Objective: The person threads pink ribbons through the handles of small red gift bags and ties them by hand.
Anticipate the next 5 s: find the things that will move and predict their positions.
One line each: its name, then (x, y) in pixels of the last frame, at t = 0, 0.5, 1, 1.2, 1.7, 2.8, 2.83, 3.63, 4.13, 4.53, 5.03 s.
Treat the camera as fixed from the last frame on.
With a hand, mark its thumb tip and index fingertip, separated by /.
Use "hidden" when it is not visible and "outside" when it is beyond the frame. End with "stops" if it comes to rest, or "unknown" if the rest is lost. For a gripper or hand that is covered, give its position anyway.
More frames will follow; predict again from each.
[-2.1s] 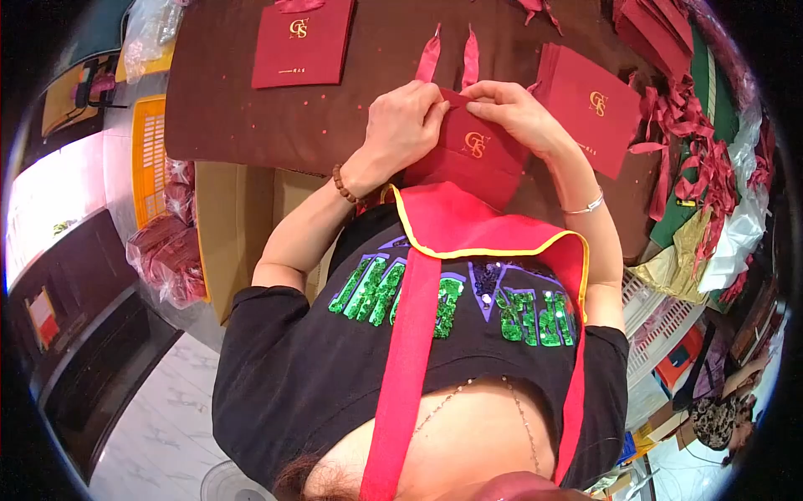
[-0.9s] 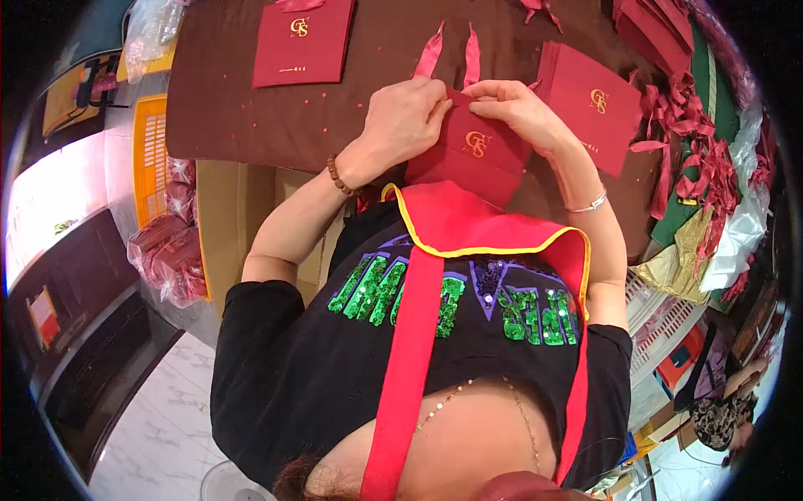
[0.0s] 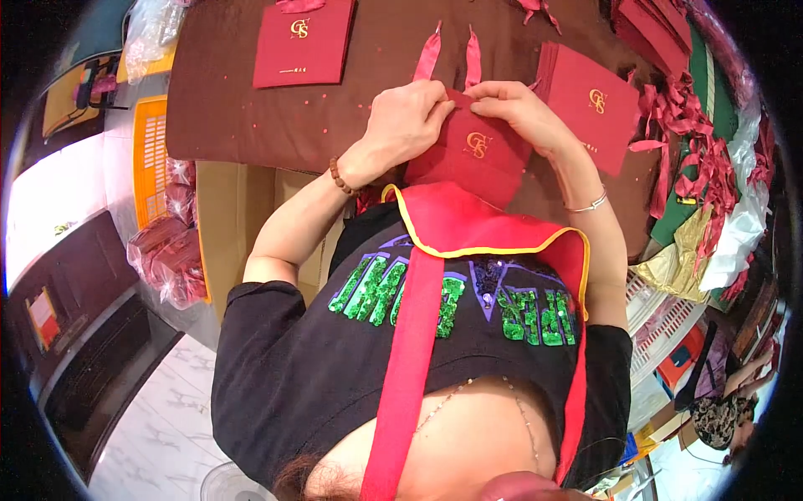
red gift bag: (468, 147) (469, 146) (469, 145) (470, 146) (470, 147) (466, 149) (466, 150) (464, 151) (451, 150) (452, 149) (458, 150)
pink ribbon: (369, 198) (368, 198) (368, 198) (369, 198) (372, 200) (367, 197) (367, 198) (366, 196) (410, 145) (413, 144) (422, 119)
left hand: (452, 105)/(439, 103) (439, 97)/(426, 99) (442, 95)/(430, 97) (444, 95)/(432, 96) (455, 105)/(442, 105) (450, 102)/(434, 99) (450, 102)/(435, 100) (450, 98)/(442, 89) (443, 107)/(441, 112) (449, 116)/(441, 124) (436, 57)/(432, 47)
right hand: (474, 105)/(461, 99) (475, 107)/(462, 101) (475, 105)/(461, 99) (475, 106)/(461, 99) (476, 106)/(462, 99) (473, 109)/(460, 99) (473, 109)/(459, 99) (476, 113)/(473, 104) (463, 127)/(462, 110) (461, 123)/(462, 110) (460, 119)/(461, 105)

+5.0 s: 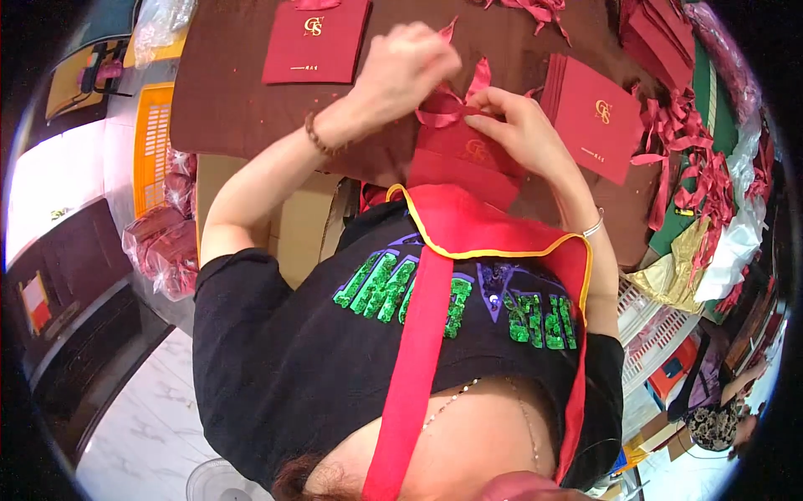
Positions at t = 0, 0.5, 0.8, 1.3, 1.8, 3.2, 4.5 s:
red gift bag: (467, 152) (463, 154) (459, 152) (458, 142) (448, 149) stops
pink ribbon: (434, 119) (439, 125) (417, 135) (362, 97) (382, 107) (385, 90) (379, 103)
left hand: (452, 59)/(448, 49) (451, 109)/(452, 101) (432, 79)/(432, 78) (349, 29)/(349, 27) (452, 119)/(457, 106) (461, 122)/(463, 113) (462, 121)/(460, 118)
right hand: (471, 121)/(472, 108) (488, 134)/(491, 111) (509, 145)/(517, 127) (505, 129)/(509, 122) (489, 120)/(482, 115) (482, 127)/(484, 120) (481, 130)/(477, 122)

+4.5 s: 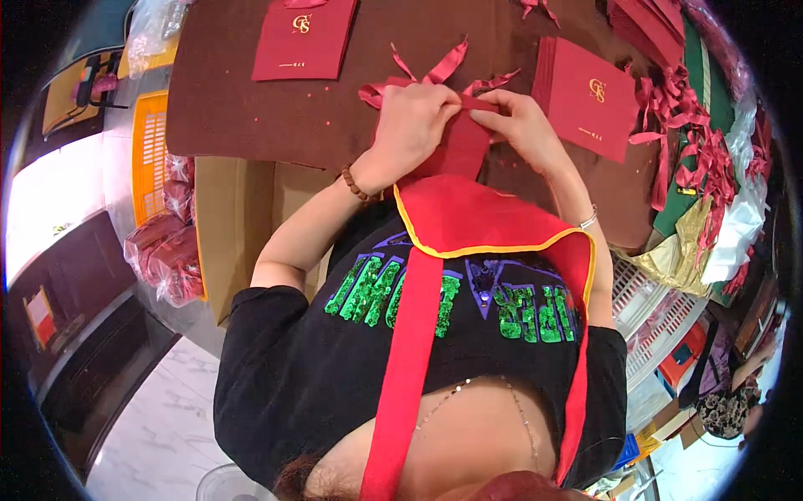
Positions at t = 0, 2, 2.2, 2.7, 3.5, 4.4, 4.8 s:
red gift bag: (443, 138) (433, 146) (431, 144) (423, 142) (426, 143) (427, 142) (418, 145)
pink ribbon: (371, 94) (362, 105) (360, 109) (396, 128) (405, 96) (403, 100) (406, 150)
left hand: (456, 107)/(453, 104) (452, 112)/(453, 93) (454, 113)/(452, 95) (458, 103)/(446, 100) (463, 40)/(455, 45) (410, 125)/(425, 104) (391, 69)/(397, 48)
right hand: (475, 115)/(472, 108) (472, 125)/(473, 107) (472, 128)/(473, 111) (465, 128)/(466, 112) (469, 126)/(477, 113) (467, 123)/(473, 108) (461, 130)/(464, 116)

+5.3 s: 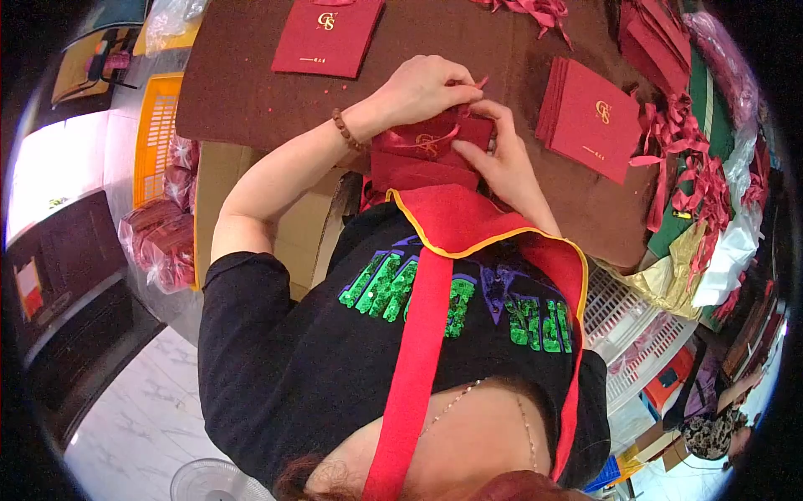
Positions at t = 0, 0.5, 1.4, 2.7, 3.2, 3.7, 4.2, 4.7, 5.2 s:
red gift bag: (428, 153) (436, 137) (341, 39) (316, 16) (330, 8) stops
pink ribbon: (420, 145) (452, 105) outside hidden outside stops
red gift bag: (595, 119) (595, 119) (595, 119) (595, 119) (600, 116) (607, 131) (560, 143) (584, 138) (553, 147)
stack of red gift bags: (587, 120) (587, 120) (587, 120) (587, 120) (592, 123) (621, 107) stops
left hand: (478, 94)/(468, 93) (443, 1)/outside (333, 64)/(320, 17) outside (571, 99)/(567, 58) (568, 100)/(564, 91) (532, 120)/(530, 105) (563, 102)/(558, 99) (523, 24)/(529, 16)
right hand: (459, 144)/(468, 112) (461, 148)/(497, 90) (504, 92)/(503, 78) (618, 151)/(632, 149) (598, 141)/(624, 141) (624, 151)/(660, 147) (566, 147)/(585, 124) (602, 135)/(619, 119) (563, 125)/(572, 123)

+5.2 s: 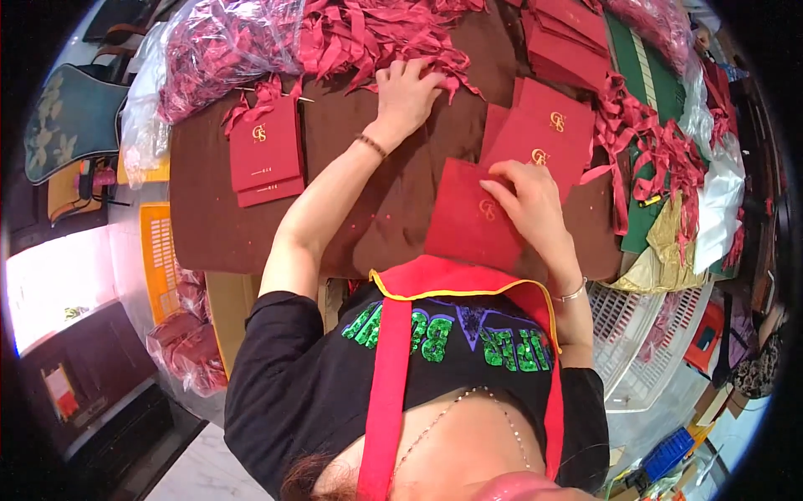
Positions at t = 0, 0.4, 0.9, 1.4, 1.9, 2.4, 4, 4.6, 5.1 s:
red gift bag: (479, 215) (469, 209) (465, 210) (462, 214) (454, 219) (455, 221) (430, 237) stops
pink ribbon: (433, 80) (388, 123) (315, 191) (322, 203) (347, 204) (354, 199) (376, 213) (378, 217) (410, 199)
left hand: (434, 88)/(436, 78) (386, 150)/(385, 144) (395, 157)/(388, 146) (407, 166)/(405, 159) (442, 185)/(442, 177) (442, 186)/(443, 185) (431, 196)/(436, 190) (444, 190)/(438, 185) (424, 157)/(422, 149)
right hand: (490, 183)/(499, 176) (477, 180)/(485, 171) (478, 172)/(480, 165) (475, 173)/(467, 168) (468, 178)/(458, 172) (467, 183)/(456, 173) (443, 208)/(444, 193) (445, 210)/(445, 199) (443, 198)/(447, 184)

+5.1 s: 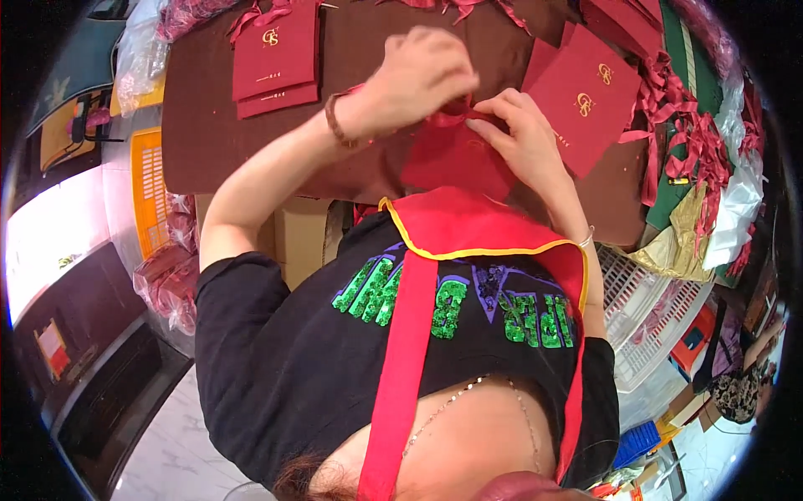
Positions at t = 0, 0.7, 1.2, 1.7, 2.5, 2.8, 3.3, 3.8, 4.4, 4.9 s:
red gift bag: (459, 155) (452, 152) (446, 147) (454, 155) (456, 154) (456, 154) (456, 151) (456, 150) (451, 155) (434, 161)
pink ribbon: (439, 119) (404, 115) (341, 107) (385, 113) (383, 126) (386, 117) (390, 140) (388, 147) (382, 144) (425, 172)
left hand: (462, 76)/(460, 67) (403, 129)/(404, 80) (279, 171)/(286, 94) (460, 147)/(460, 137) (468, 137)/(461, 135) (468, 137)/(458, 136) (471, 152)/(466, 154) (477, 157)/(466, 161) (477, 150)/(468, 141) (464, 133)/(457, 137)
right hand: (476, 124)/(481, 110) (503, 131)/(502, 127) (498, 120)/(494, 123) (492, 133)/(490, 128) (492, 136)/(488, 129) (492, 137)/(487, 128) (496, 150)/(494, 136) (492, 154)/(494, 142) (489, 159)/(490, 146) (481, 159)/(479, 145)

